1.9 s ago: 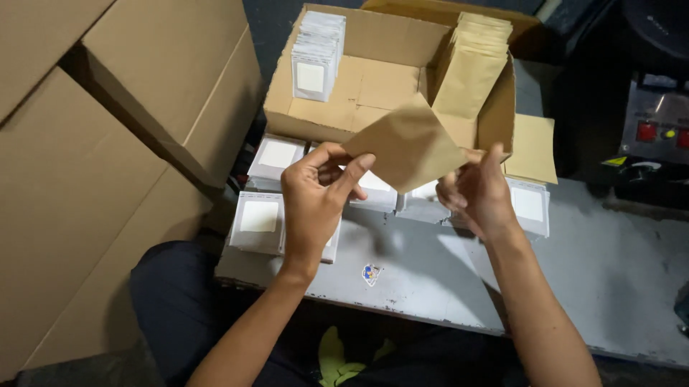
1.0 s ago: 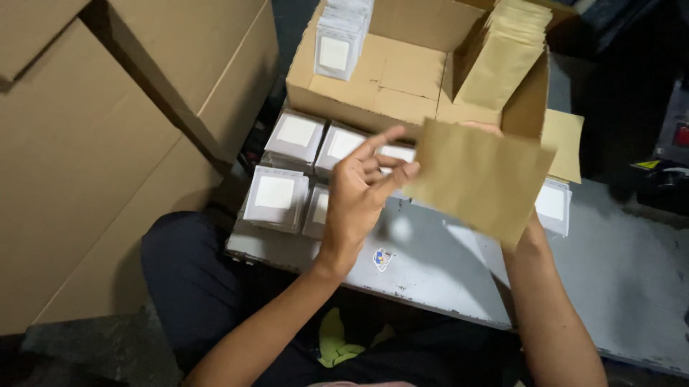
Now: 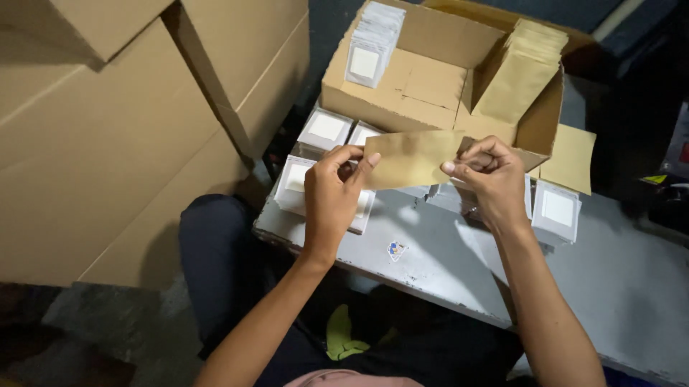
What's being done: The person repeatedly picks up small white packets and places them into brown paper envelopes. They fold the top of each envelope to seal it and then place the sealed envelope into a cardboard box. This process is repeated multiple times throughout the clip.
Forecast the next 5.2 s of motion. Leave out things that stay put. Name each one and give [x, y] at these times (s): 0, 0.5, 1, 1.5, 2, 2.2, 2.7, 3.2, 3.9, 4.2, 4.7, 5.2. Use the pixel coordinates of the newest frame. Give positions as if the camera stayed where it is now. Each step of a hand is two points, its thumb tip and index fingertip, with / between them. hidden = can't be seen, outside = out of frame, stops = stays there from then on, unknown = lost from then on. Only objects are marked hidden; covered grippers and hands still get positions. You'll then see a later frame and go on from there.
brown paper envelope: [412, 159] [419, 157] [419, 155] [381, 113] [387, 134] [393, 132] [394, 139] [382, 152] [358, 179] [359, 179] [340, 138] [330, 128]
left hand: [376, 154]/[370, 165] [387, 162]/[378, 162] [380, 145]/[378, 143] [337, 95]/[342, 105] [347, 108]/[350, 116] [357, 114]/[357, 118] [351, 125]/[354, 128] [330, 125]/[336, 127] [312, 138]/[318, 140] [295, 115]/[298, 101] [350, 136]/[310, 92] [340, 125]/[301, 92]
right hand: [443, 166]/[466, 156] [457, 157]/[474, 145] [454, 162]/[475, 146] [424, 123]/[445, 115] [418, 151]/[433, 139] [425, 142]/[434, 139] [424, 156]/[425, 158] [417, 173]/[410, 171] [379, 241]/[379, 201] [368, 253]/[374, 198] [333, 222]/[352, 158] [351, 203]/[360, 166]

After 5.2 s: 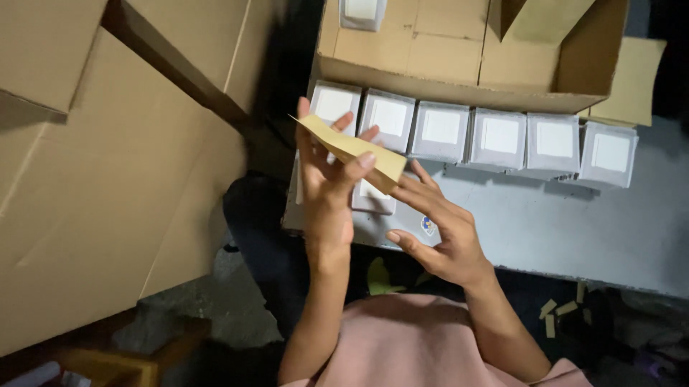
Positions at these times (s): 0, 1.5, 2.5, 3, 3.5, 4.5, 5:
brown paper envelope: [353, 153] [366, 144] [330, 146] [331, 146] [363, 144] [451, 109] [529, 120]
small white packet: [372, 195] [372, 195] [388, 186] [425, 186] [443, 173] hidden hidden
left hand: [366, 158]/[306, 104] [377, 158]/[320, 102] [342, 153]/[285, 106] [340, 152]/[287, 108] [376, 147]/[319, 106] [463, 100]/[413, 75] [467, 118]/[432, 72]
right hand: [391, 233]/[395, 193] [403, 204]/[416, 165] [382, 206]/[409, 174] [429, 197]/[442, 186] [437, 174]/[444, 171] [511, 144]/[552, 91] [555, 118]/[630, 70]

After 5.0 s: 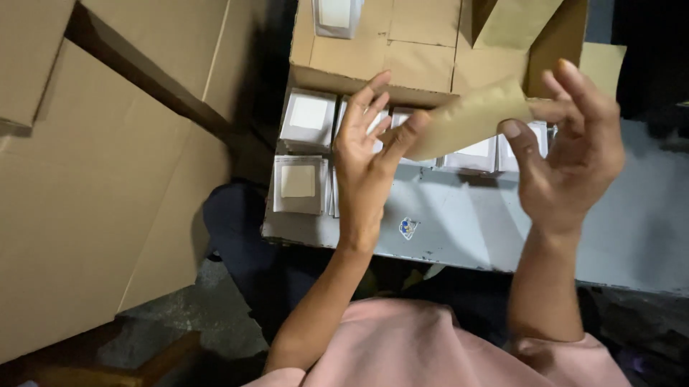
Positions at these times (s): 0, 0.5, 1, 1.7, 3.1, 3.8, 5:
brown paper envelope: [463, 121] [468, 102] [488, 87] outside [553, 3] outside outside
brown paper envelope: [602, 70] [602, 70] [602, 70] [602, 70] [602, 70] [602, 70] [614, 58]
left hand: [414, 121]/[388, 76] [442, 117]/[432, 106] [452, 53]/[453, 62] outside [510, 3]/outside [494, 55]/[480, 15] [502, 95]/[492, 69]
right hand: [507, 119]/[569, 72] [472, 120]/[482, 88] [490, 150]/[487, 113] outside outside [577, 101]/[637, 54] [580, 96]/[638, 45]

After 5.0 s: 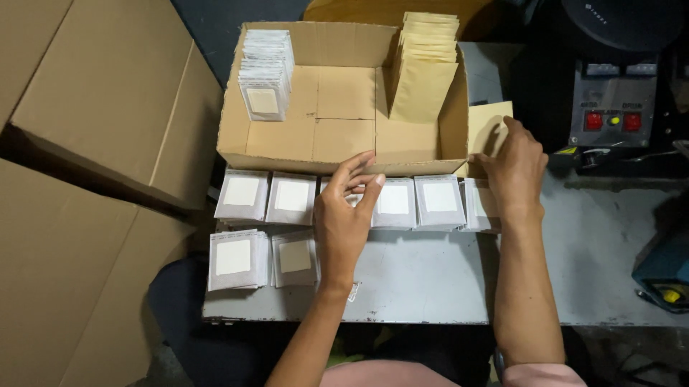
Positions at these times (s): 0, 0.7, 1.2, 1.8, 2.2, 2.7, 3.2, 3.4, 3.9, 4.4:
brown paper envelope: [489, 129] [520, 118] [455, 130] [376, 172] [364, 176] [370, 195] [373, 192] [389, 222] [349, 178] [324, 208]
left hand: [379, 177]/[371, 156] [384, 182]/[373, 158] [405, 197]/[375, 159] [335, 176]/[348, 170] [341, 186]/[311, 153] [331, 200]/[334, 160] [363, 202]/[356, 205] [384, 212]/[381, 177] [332, 188]/[313, 173] [314, 196]/[308, 197]
right hand: [473, 160]/[505, 118] [523, 115]/[531, 112] [452, 139]/[482, 111] [411, 163]/[416, 150] [450, 159]/[427, 141] [412, 175]/[412, 159] [408, 193]/[418, 191] [398, 212]/[399, 204] [411, 175]/[415, 167] [394, 184]/[404, 155]

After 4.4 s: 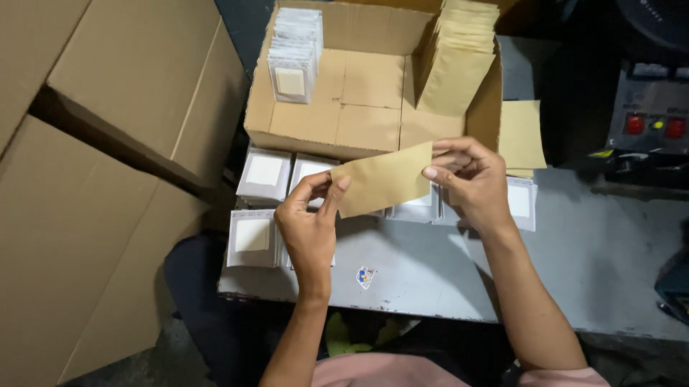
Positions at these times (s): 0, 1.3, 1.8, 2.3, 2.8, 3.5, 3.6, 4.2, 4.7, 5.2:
brown paper envelope: [382, 180] [402, 167] [391, 174] [388, 181] [366, 210] [257, 208] [262, 211] [219, 200] [231, 198] [230, 192]
small white packet: [305, 244] [305, 244] [305, 244] [305, 244] [305, 244] [305, 244] [305, 244] [305, 244] [304, 245] [343, 249]
left hand: [345, 178]/[339, 178] [371, 175]/[368, 173] [347, 177]/[356, 178] [340, 191]/[343, 181] [303, 216]/[310, 207] [266, 231]/[221, 161] [271, 232]/[226, 162] [228, 207]/[183, 163] [240, 204]/[195, 162] [230, 190]/[194, 159]
right hand: [425, 173]/[437, 143] [426, 168]/[437, 161] [428, 178]/[424, 166] [437, 183]/[428, 170] [412, 229]/[403, 198] [279, 265]/[274, 231] [281, 267]/[275, 231] [293, 269]/[324, 240] [290, 271]/[325, 219] [335, 272]/[352, 251]

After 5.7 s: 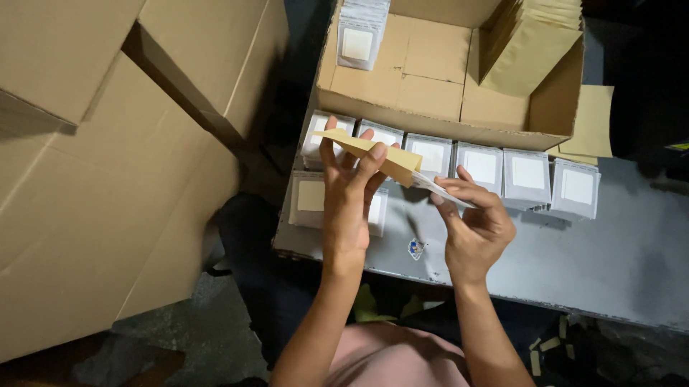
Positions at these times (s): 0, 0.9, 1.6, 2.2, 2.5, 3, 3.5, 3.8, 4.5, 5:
brown paper envelope: [371, 154] [372, 153] [388, 155] [457, 166] [487, 165] [486, 174] [596, 80] [588, 42] [551, 63] [557, 61]
left hand: [383, 150]/[329, 122] [398, 152]/[327, 117] [415, 151]/[346, 126] [419, 160]/[401, 133] [437, 179]/[429, 166] [459, 169]/[456, 158] [553, 68]/[553, 59] [551, 31]/[565, 13] [517, 64]/[529, 29] [526, 73]/[526, 34]
right hand: [429, 192]/[449, 192] [441, 186]/[446, 176] [431, 191]/[443, 179] [505, 159]/[548, 112] [498, 157]/[613, 109] [501, 180]/[505, 163] [612, 76]/[632, 77] [614, 39]/[620, 40] [579, 56]/[587, 51] [618, 76]/[635, 64]

